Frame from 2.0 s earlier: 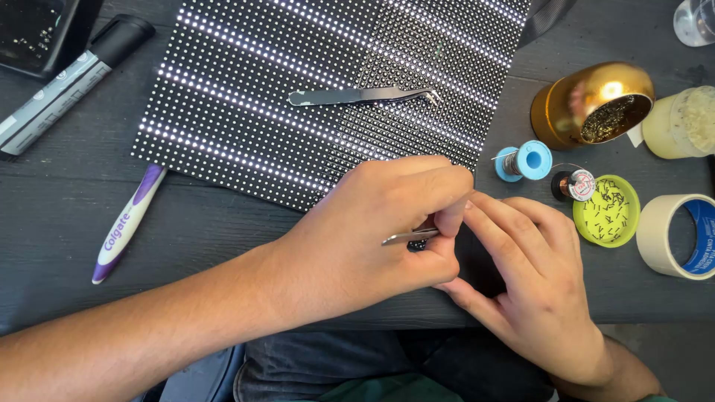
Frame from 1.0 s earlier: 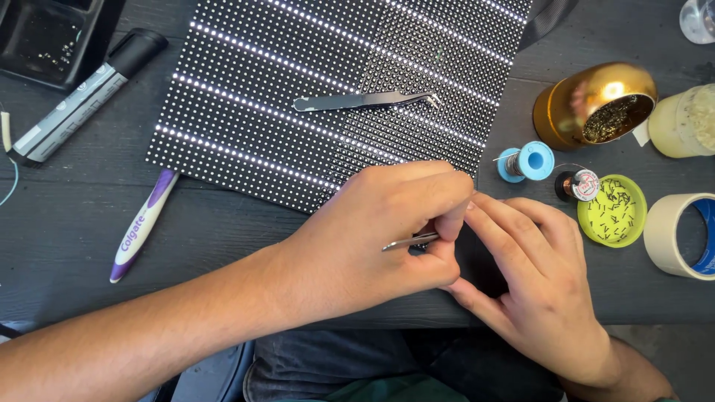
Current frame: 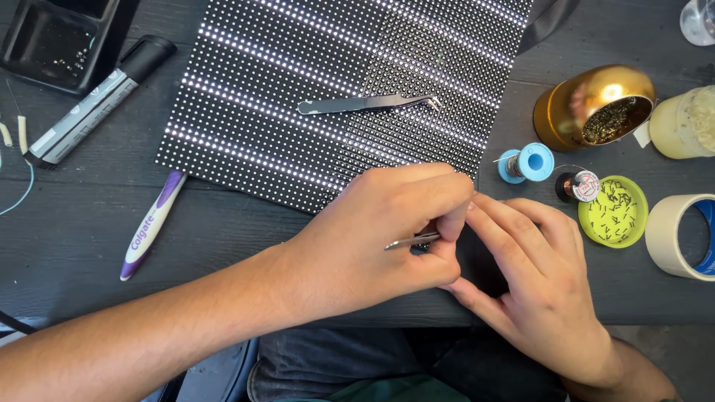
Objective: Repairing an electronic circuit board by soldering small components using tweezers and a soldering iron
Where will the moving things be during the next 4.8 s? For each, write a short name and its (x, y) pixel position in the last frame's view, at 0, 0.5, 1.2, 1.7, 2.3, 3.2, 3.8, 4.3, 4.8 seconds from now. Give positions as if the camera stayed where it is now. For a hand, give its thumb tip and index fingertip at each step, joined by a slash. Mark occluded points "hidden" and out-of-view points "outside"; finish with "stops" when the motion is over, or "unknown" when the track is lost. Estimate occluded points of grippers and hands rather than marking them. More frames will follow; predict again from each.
left hand: (440, 243)/(424, 240) (438, 237)/(429, 238) (439, 248)/(433, 244) (443, 240)/(435, 241) (447, 235)/(450, 235) (451, 236)/(456, 240) (454, 239)/(457, 240) (450, 239)/(455, 239) (442, 253)/(438, 247)

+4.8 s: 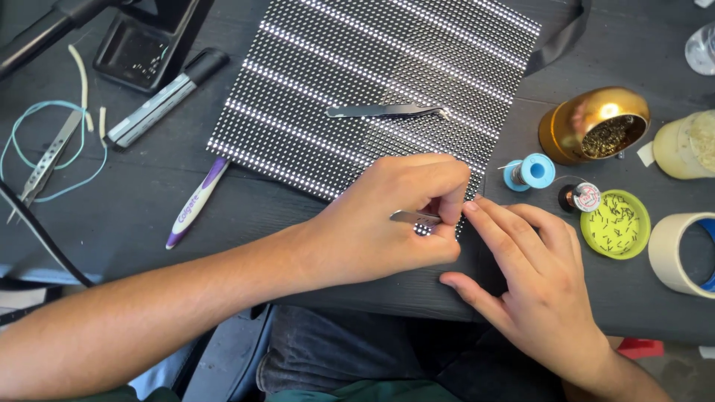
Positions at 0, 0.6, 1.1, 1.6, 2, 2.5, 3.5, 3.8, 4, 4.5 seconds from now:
straight perforated metal tweezers: (425, 219) (416, 219) (417, 212) (391, 177) (404, 203) (429, 190) (424, 187) (424, 188) (424, 188) (430, 189)
left hand: (439, 236)/(434, 226) (437, 232)/(423, 225) (444, 229)/(427, 219) (430, 205)/(420, 198) (426, 233)/(421, 221) (448, 212)/(442, 201) (437, 201)/(427, 188) (436, 206)/(425, 193) (436, 202)/(428, 192) (445, 204)/(438, 197)
right hand: (444, 273)/(471, 206) (443, 279)/(465, 212) (444, 279)/(463, 210) (440, 285)/(454, 219) (439, 290)/(457, 218) (436, 277)/(469, 197) (436, 275)/(468, 195) stops

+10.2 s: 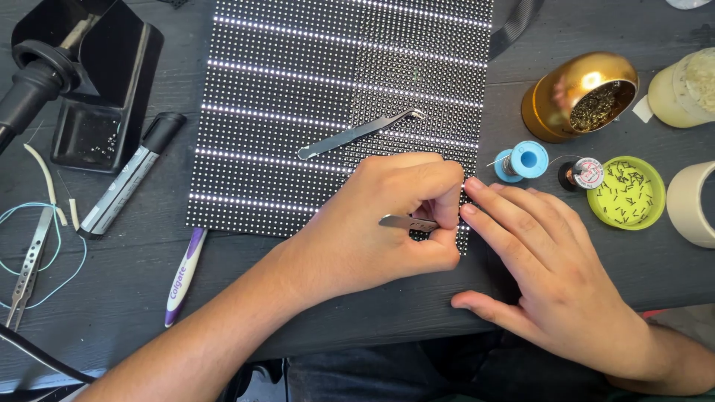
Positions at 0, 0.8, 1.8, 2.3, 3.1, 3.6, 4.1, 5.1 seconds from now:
straight perforated metal tweezers: (419, 224) (419, 225) (418, 228) (417, 226) (415, 229) (432, 229) (444, 236) (400, 224)
left hand: (440, 236)/(430, 235) (440, 239)/(432, 234) (437, 239)/(429, 235) (436, 238)/(430, 237) (442, 238)/(432, 236) (468, 238)/(463, 236) (477, 241)/(474, 245) (416, 237)/(399, 224)
right hand: (453, 302)/(465, 210) (452, 302)/(464, 210) (452, 302)/(462, 211) (451, 301)/(463, 210) (451, 305)/(464, 213) (486, 313)/(510, 215) (504, 320)/(521, 224) (440, 299)/(451, 210)

